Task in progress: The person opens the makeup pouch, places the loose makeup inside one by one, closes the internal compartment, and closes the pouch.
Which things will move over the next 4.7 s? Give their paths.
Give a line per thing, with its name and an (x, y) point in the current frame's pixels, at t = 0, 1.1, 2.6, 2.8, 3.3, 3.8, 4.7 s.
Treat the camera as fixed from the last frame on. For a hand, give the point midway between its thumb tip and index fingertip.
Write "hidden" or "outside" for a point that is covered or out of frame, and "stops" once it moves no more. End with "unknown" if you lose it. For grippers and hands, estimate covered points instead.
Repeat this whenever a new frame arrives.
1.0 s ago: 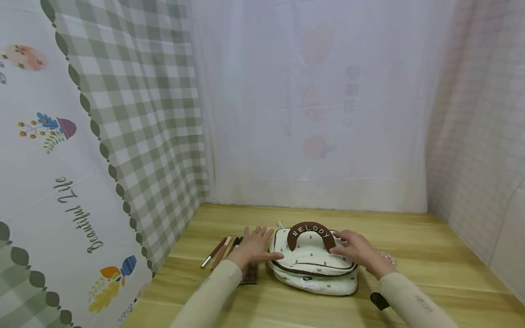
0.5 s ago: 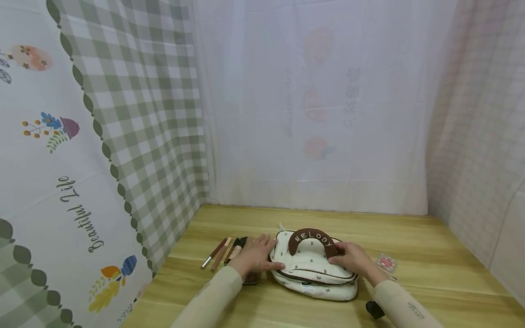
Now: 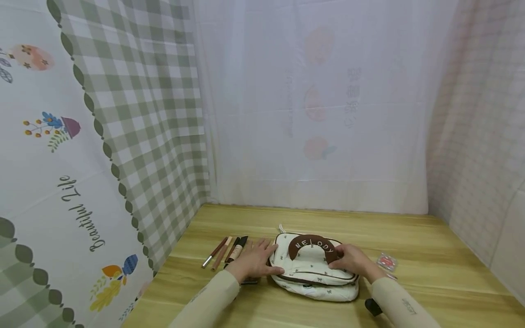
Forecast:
left hand: (286, 259) (279, 238) (284, 235) (283, 237) (281, 238) (282, 237) (271, 247)

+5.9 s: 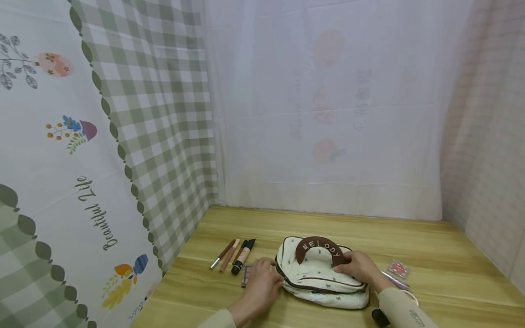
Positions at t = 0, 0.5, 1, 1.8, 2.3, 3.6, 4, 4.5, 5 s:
left hand: (288, 285) (303, 293) (321, 303) (326, 275) (311, 254) (307, 263) stops
right hand: (341, 269) (341, 270) (341, 270) (342, 270) (343, 269) (342, 301) (346, 302) (363, 302) (384, 290)

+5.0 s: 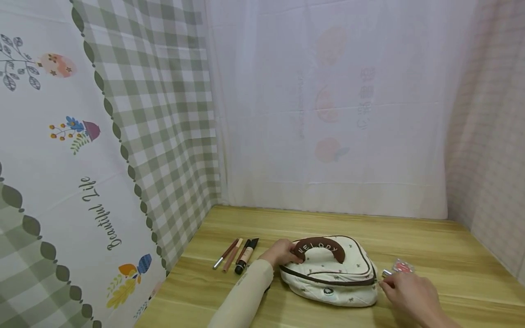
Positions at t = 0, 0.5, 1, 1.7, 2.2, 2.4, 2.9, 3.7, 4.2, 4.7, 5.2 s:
white makeup pouch with brown handle: (329, 271) (330, 271) (331, 270) (330, 277) stops
left hand: (308, 264) (308, 264) (307, 265) (309, 268) (307, 270) (307, 271) (307, 268) (305, 270) (304, 270) (307, 270) (308, 244)
right hand: (389, 290) (394, 283) (389, 267) (377, 254) (375, 250) (372, 249) (380, 259) (366, 238) (356, 234) (349, 235) (357, 236)

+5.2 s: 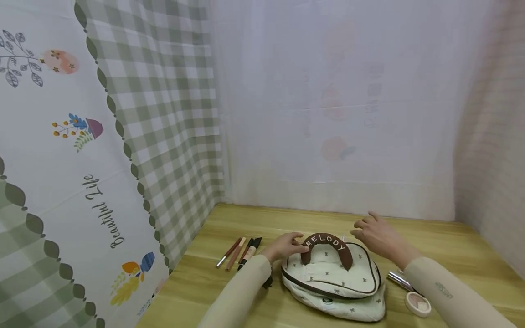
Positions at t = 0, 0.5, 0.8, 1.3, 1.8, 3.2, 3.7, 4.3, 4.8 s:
white makeup pouch with brown handle: (333, 280) (333, 279) (333, 279) (333, 279) (332, 279) (329, 273) stops
left hand: (312, 245) (303, 248) (304, 268) (303, 271) (301, 266) (300, 221) (298, 216) (296, 214) (299, 219)
right hand: (362, 237) (361, 277) (366, 291) (367, 276) (368, 262) (370, 228) stops

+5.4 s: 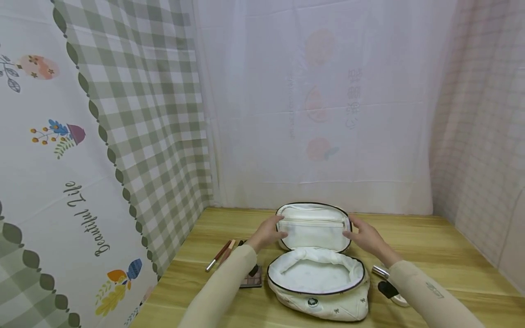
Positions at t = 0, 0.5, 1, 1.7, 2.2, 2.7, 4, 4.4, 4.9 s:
left hand: (291, 227) (295, 236) (297, 250) (300, 265) (300, 274) (300, 282) (301, 285) (295, 273) (264, 252)
right hand: (352, 225) (353, 233) (348, 251) (349, 266) (351, 244) (359, 226) (353, 217) stops

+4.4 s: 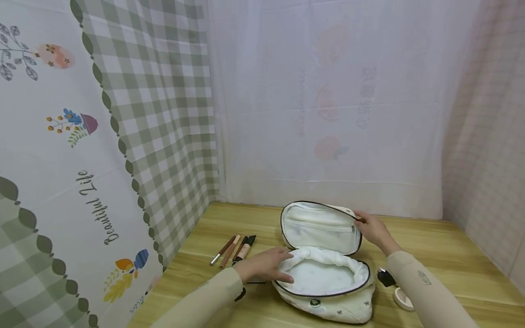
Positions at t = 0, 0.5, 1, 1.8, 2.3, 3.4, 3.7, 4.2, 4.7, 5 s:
reddish-brown makeup pencil with silver cap: (223, 250) (223, 250) (223, 250) (224, 249) (223, 249) (216, 239) (221, 235) (236, 227) (255, 225) (265, 224)
left hand: (299, 271) (268, 249) (233, 241) (226, 256) (225, 259) (219, 246) (224, 240) (240, 231) (258, 229) (268, 228)

